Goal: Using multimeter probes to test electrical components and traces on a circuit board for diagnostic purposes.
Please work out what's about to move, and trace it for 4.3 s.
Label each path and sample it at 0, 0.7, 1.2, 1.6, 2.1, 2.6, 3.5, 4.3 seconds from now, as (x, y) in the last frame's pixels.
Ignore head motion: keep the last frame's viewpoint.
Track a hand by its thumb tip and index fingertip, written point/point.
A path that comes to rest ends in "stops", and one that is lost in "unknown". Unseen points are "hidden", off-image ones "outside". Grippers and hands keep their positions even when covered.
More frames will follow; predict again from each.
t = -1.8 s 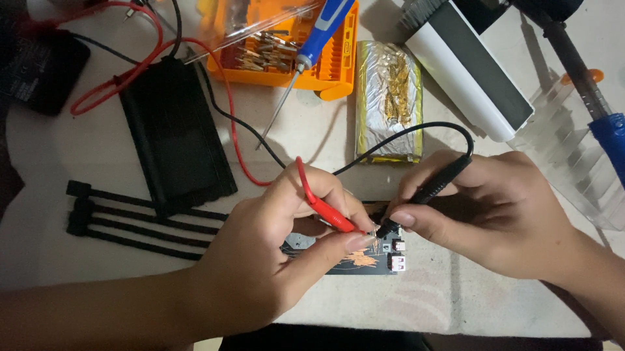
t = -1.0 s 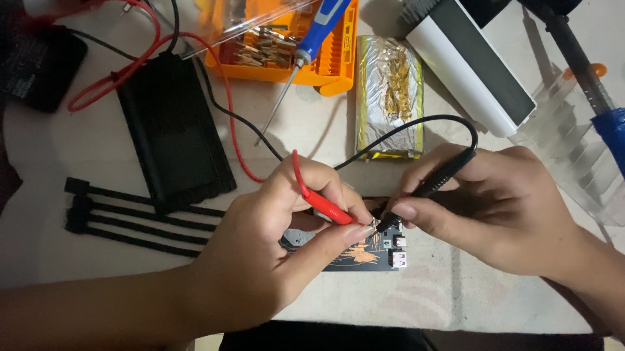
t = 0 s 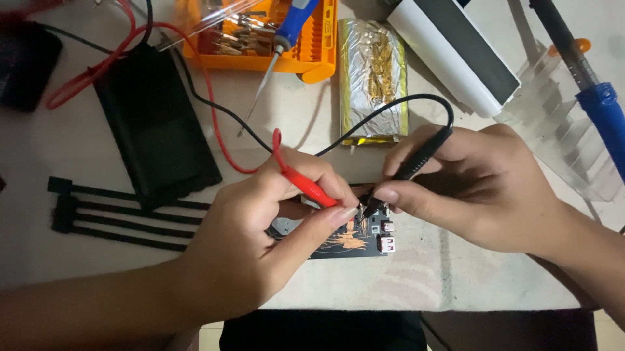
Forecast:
red multimeter probe: (310, 188) (312, 189) (308, 184) (309, 185) (308, 185) (307, 183) (306, 182) (215, 234)
black circuit board: (333, 235) (333, 235) (333, 235) (333, 235) (333, 235) (333, 235) (333, 235) (309, 231)
left hand: (340, 213)/(338, 201) (341, 214)/(348, 200) (334, 208)/(344, 197) (339, 211)/(341, 199) (340, 211)/(345, 197) (339, 209)/(343, 195) (338, 209)/(343, 195) (258, 291)/(229, 234)
right hand: (385, 197)/(390, 184) (388, 194)/(389, 182) (390, 188)/(392, 178) (387, 186)/(388, 181) (387, 185)/(390, 183) (388, 182)/(390, 180) (389, 182)/(387, 179) (391, 230)/(388, 205)

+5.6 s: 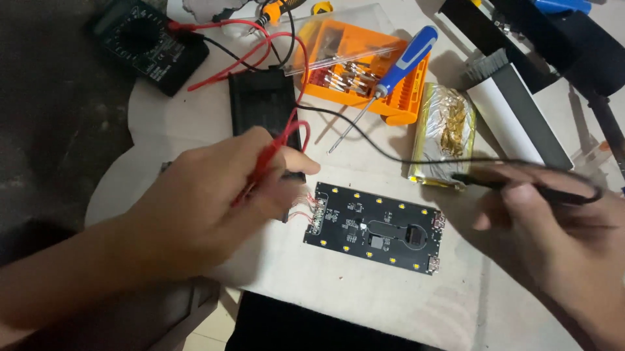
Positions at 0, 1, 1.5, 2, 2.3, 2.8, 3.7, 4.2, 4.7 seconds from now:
red multimeter probe: (260, 172) (325, 161) (326, 165) (329, 174) (328, 176) (326, 175) (327, 179) stops
black multimeter probe: (525, 190) (433, 185) (430, 189) (430, 191) stops
left hand: (299, 191)/(257, 192) (351, 183)/(343, 174) (351, 188)/(345, 176) (353, 194)/(348, 184) (352, 196)/(349, 183) (350, 194)/(349, 183) (351, 199)/(351, 187) (353, 202)/(349, 192) (353, 198)/(347, 192)
right hand: (508, 184)/(477, 176) (407, 196)/(398, 191) (404, 203)/(397, 194) (402, 208)/(397, 196) (401, 211)/(397, 200) stops

